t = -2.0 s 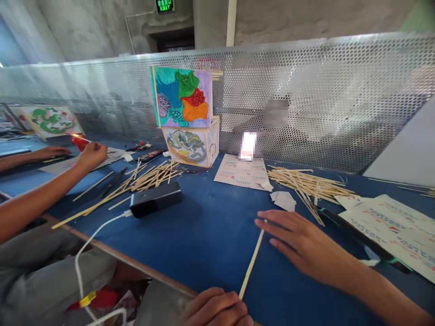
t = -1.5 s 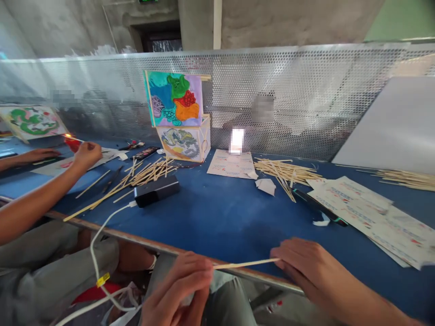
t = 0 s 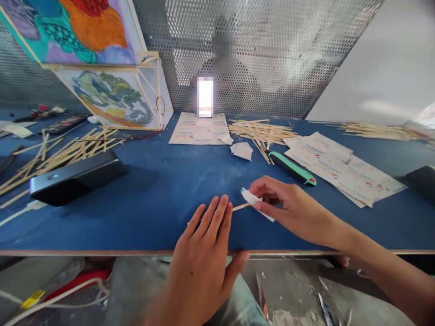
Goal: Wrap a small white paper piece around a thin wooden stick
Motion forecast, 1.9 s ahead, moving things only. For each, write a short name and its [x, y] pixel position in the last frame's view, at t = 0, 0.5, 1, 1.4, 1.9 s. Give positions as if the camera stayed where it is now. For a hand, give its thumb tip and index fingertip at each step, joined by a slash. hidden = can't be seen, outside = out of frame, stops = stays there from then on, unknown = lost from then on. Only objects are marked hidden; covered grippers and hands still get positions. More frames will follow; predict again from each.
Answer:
thin wooden stick: [231, 210] [216, 188] stops
small crumpled white paper scrap: [256, 203] [219, 182] [217, 178] stops
left hand: [245, 250]/[233, 206] [235, 217]/[215, 188] [228, 227]/[215, 192] [226, 227]/[216, 192] [229, 229]/[217, 193]
right hand: [254, 201]/[253, 197] [229, 182]/[220, 185] [230, 189]/[216, 183] [228, 184]/[220, 192] [224, 186]/[220, 190]

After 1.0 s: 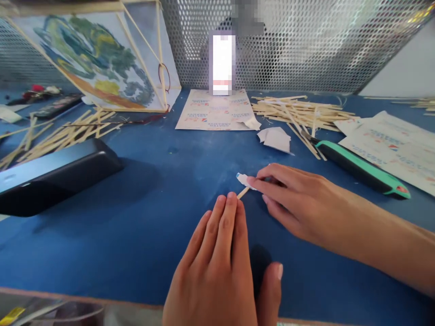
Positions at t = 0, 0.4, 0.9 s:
right hand: [267, 199]/[242, 186] [270, 194]/[248, 199] [260, 195]/[248, 198]

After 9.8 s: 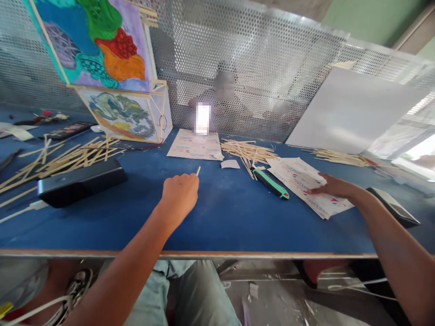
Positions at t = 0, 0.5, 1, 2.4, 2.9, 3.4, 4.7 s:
thin wooden stick: [197, 174] hidden hidden hidden hidden [184, 193] [184, 193]
grey-white torn sandpaper piece: [230, 164] [230, 164] [230, 164] [230, 164] [229, 162] [236, 174] [238, 205]
large sandpaper sheet with printed back: hidden [328, 185] [335, 152] [313, 157] [318, 181] [315, 188] [308, 181]
green and black utility knife: [271, 183] [271, 183] [271, 183] [271, 183] [271, 183] [271, 183] [287, 182]
left hand: [197, 189]/[191, 187] [202, 184]/[201, 164] [264, 141]/[291, 124] [265, 134]/[261, 133] [236, 169]/[234, 163] [231, 181]/[230, 181] [239, 217]/[243, 210]

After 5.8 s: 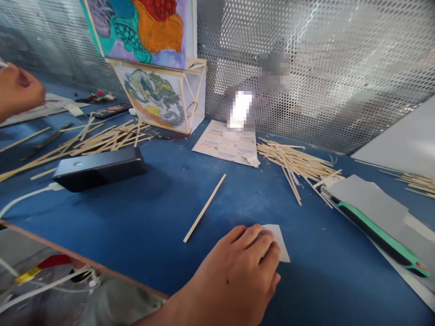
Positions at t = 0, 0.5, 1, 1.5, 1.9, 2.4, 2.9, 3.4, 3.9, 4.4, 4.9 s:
thin wooden stick: [205, 208] [205, 208] [205, 208] [205, 208] [205, 208] [205, 208] [205, 208] [204, 192] [264, 213] [259, 218] [251, 213]
small crumpled white paper scrap: [326, 192] [326, 192] [336, 185] [347, 178] [305, 199] stops
grey-white torn sandpaper piece: [275, 243] [269, 240] [266, 242] [266, 247] [267, 248] [262, 249] [263, 264] [255, 267] stops
small white square paper piece: [254, 162] [254, 162] [254, 162] [254, 162] [254, 162] [251, 162] [260, 163] [255, 212] [248, 239] [232, 268] [234, 243]
left hand: [283, 275]/[281, 249] [279, 270]/[277, 246] [279, 271]/[276, 247] [277, 271]/[276, 247] [276, 271]/[275, 250] [277, 273]/[274, 250] [256, 257]/[263, 237] [198, 206]/[201, 209] [234, 230]/[237, 239] [230, 232]/[244, 226] [226, 238]/[237, 229]

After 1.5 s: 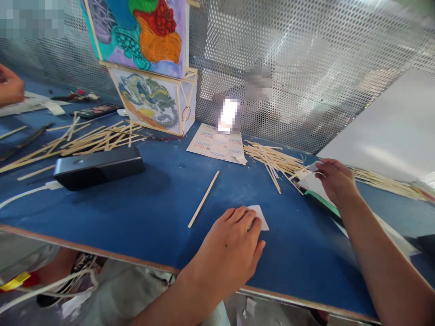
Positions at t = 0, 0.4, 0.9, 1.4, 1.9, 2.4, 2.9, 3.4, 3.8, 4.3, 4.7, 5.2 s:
thin wooden stick: [204, 199] [204, 199] [204, 199] [204, 199] [206, 183] [256, 193] [252, 196] [246, 194] [248, 194] [248, 197] [251, 196] [248, 195]
small crumpled white paper scrap: [312, 168] [284, 185] stops
grey-white torn sandpaper piece: [258, 218] [258, 219] [255, 219] [257, 226] [251, 229] stops
small white square paper piece: [241, 159] [241, 159] [241, 161] [249, 160] [249, 190] [247, 204] [239, 219] [237, 209] [239, 216] [258, 197] [250, 211] [253, 204]
left hand: [266, 240]/[264, 225] [265, 240]/[264, 227] [266, 241]/[263, 227] [250, 231]/[254, 216] [201, 195]/[203, 199] [233, 208]/[235, 217] [230, 210]/[240, 206] [227, 216]/[236, 208] [233, 209]/[234, 230] [235, 213]/[230, 237] [233, 212]/[232, 236] [230, 212]/[230, 236]
right hand: [317, 159]/[315, 160] [288, 160]/[287, 159] [239, 159]/[242, 157] [242, 154]/[246, 153] [256, 186]/[250, 186] [248, 200]/[251, 196] [251, 203]/[240, 199] [239, 213]/[237, 216] [237, 221]/[237, 230] [252, 192]/[255, 209] [250, 195]/[261, 211] [250, 192]/[260, 210]

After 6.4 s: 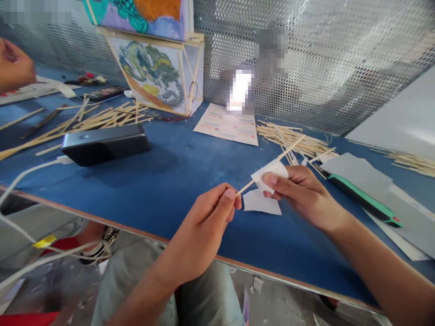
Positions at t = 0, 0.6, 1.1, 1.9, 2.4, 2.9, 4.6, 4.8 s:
thin wooden stick: [268, 167] [268, 170] [264, 169] [263, 170] [266, 175] [264, 173] [279, 155] [280, 154]
small white square paper piece: [270, 176] [256, 194] [263, 181] [267, 179] [280, 172] [269, 182] [291, 154] [292, 153]
left hand: [235, 188]/[236, 212] [243, 191]/[239, 217] [239, 191]/[230, 217] [241, 195]/[237, 216] [240, 198]/[237, 220] [240, 197]/[238, 219] [251, 96]/[232, 78] [256, 86]/[237, 83]
right hand: [264, 176]/[266, 198] [246, 197]/[252, 221] [257, 171]/[258, 204] [260, 172]/[263, 202] [266, 172]/[274, 203] [258, 180]/[266, 209] [284, 142]/[289, 177] [287, 141]/[290, 176]

